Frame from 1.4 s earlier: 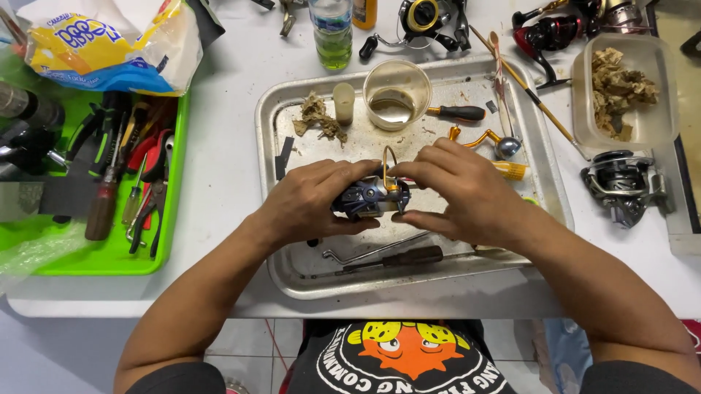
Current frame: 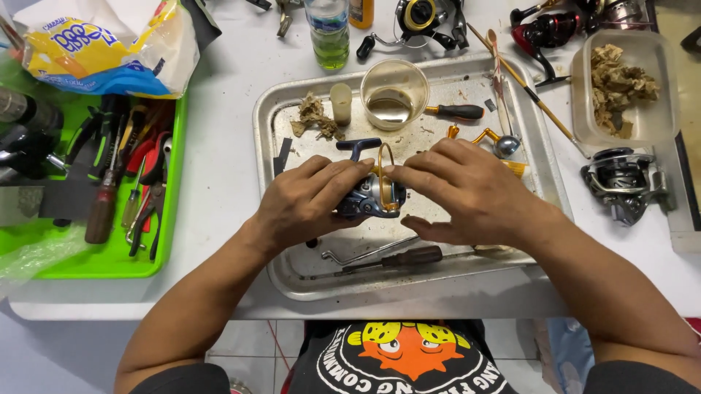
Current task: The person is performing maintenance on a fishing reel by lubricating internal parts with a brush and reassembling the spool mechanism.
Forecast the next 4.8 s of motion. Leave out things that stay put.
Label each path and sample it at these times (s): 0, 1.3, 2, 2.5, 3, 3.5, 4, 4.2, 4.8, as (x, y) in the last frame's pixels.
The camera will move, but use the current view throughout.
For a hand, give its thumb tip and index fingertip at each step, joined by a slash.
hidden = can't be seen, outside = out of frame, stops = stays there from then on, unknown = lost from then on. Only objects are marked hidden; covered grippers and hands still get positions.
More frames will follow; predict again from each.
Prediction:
dark blue spinning reel with gold bail: (370, 194) (373, 203) (368, 210) (369, 190) (366, 208) (374, 196) (377, 208) (374, 213) (373, 214)
left hand: (373, 202)/(372, 167) (381, 224)/(381, 177) (380, 242)/(383, 183) (373, 196)/(368, 161) (374, 243)/(376, 182) (378, 215)/(377, 169) (382, 226)/(387, 178) (381, 241)/(389, 178) (378, 252)/(389, 184)
right hand: (402, 212)/(389, 169) (389, 222)/(392, 180) (405, 213)/(406, 197) (407, 198)/(411, 166) (408, 207)/(405, 190) (396, 215)/(399, 178) (395, 230)/(403, 188) (392, 244)/(402, 197) (389, 242)/(413, 206)

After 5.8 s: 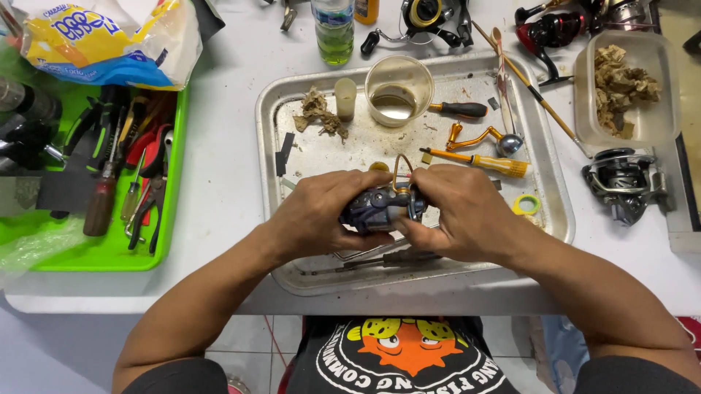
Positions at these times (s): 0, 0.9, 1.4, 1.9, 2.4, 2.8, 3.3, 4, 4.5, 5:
dark blue spinning reel with gold bail: (381, 207) (380, 196) (372, 186) (369, 175) (363, 176) (362, 179) (363, 169) (362, 189) (335, 199) (350, 198)
left hand: (395, 238)/(394, 176) (383, 236)/(378, 162) (383, 223)/(367, 139) (379, 207)/(346, 112) (386, 211)/(354, 162) (391, 208)/(355, 163) (378, 196)/(357, 164) (355, 210)/(365, 161) (300, 222)/(335, 167) (312, 220)/(343, 172)
right hand: (395, 226)/(419, 205) (410, 220)/(407, 179) (403, 214)/(406, 166) (412, 193)/(414, 152) (394, 184)/(404, 179) (397, 178)/(403, 183) (413, 179)/(412, 185) (531, 106)/(540, 105) (435, 165)/(448, 172) (397, 201)/(381, 172)

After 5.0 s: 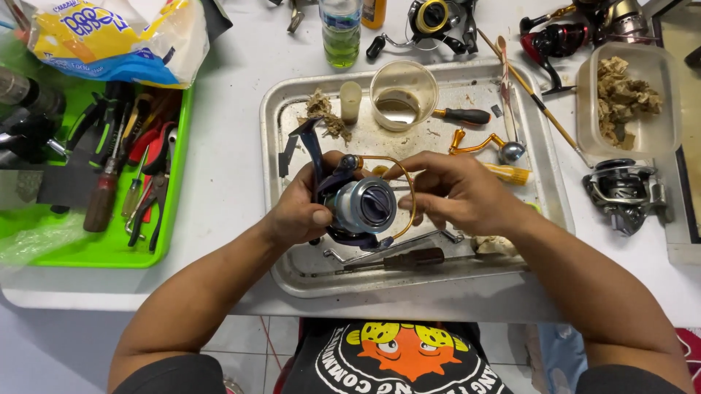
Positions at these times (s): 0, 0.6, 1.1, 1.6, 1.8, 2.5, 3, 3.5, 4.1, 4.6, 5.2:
dark blue spinning reel with gold bail: (355, 201) (349, 191) (352, 211) (342, 201) (339, 203) (345, 206) (336, 216) (340, 201) (347, 201) (338, 190) (337, 179)
left hand: (317, 222)/(349, 176) (314, 214)/(342, 159) (329, 225)/(360, 179) (308, 214)/(351, 171) (305, 213)/(351, 175) (316, 223)/(359, 181) (310, 238)/(349, 191) (313, 215)/(344, 170) (324, 218)/(348, 171) (310, 209)/(330, 150) (309, 196)/(332, 148)
right hand: (402, 205)/(386, 176) (417, 178)/(384, 167) (383, 222)/(386, 227) (418, 218)/(383, 200) (421, 217)/(383, 226) (408, 164)/(395, 179) (416, 178)/(423, 181) (416, 189)/(414, 174) (374, 185)/(371, 179) (434, 205)/(422, 162) (373, 154)/(373, 154)

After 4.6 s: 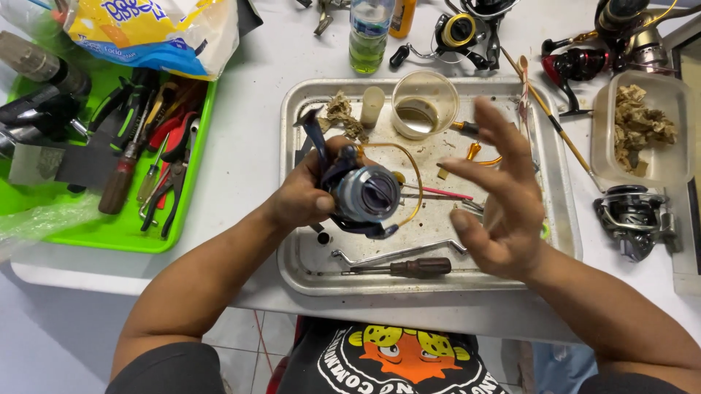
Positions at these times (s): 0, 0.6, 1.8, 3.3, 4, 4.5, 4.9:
dark blue spinning reel with gold bail: (357, 190) (357, 179) (356, 156) (368, 168) (367, 166) (365, 168) (365, 172)
left hand: (328, 207)/(352, 151) (328, 193)/(354, 149) (352, 168)/(376, 143) (368, 183)/(368, 142) (372, 180)/(375, 142) (365, 171)/(367, 136) (365, 172)/(368, 142)
right hand: (455, 212)/(446, 169) (396, 158)/(395, 158) (495, 121)/(489, 124) (430, 153)/(476, 172) (460, 141)/(498, 162) (416, 180)/(415, 168) (410, 180)/(401, 173)

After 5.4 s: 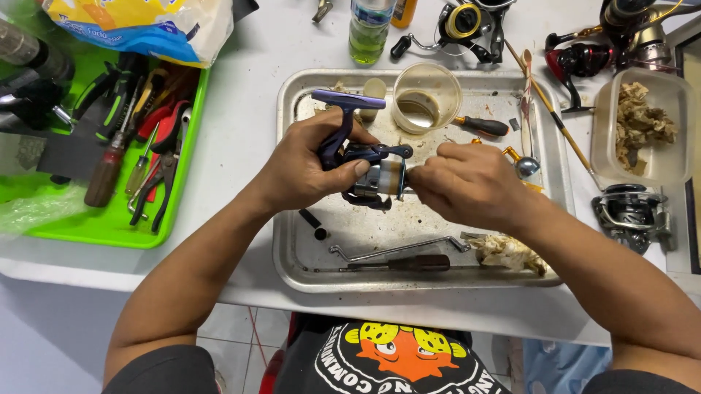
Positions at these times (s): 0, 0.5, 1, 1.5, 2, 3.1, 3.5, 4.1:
dark blue spinning reel with gold bail: (366, 171) (365, 166) (366, 164) (370, 174) (364, 169) (310, 145) (305, 143) (347, 178)
left hand: (367, 161)/(373, 137) (366, 176)/(370, 138) (368, 166)/(370, 134) (372, 178)/(366, 151) (363, 180)/(357, 147) (308, 145)/(317, 114) (305, 148)/(309, 112) (347, 187)/(338, 155)
right hand: (412, 175)/(411, 178) (460, 143)/(503, 170) (442, 162)/(453, 170) (414, 188)/(414, 178) (453, 153)/(491, 173) unknown

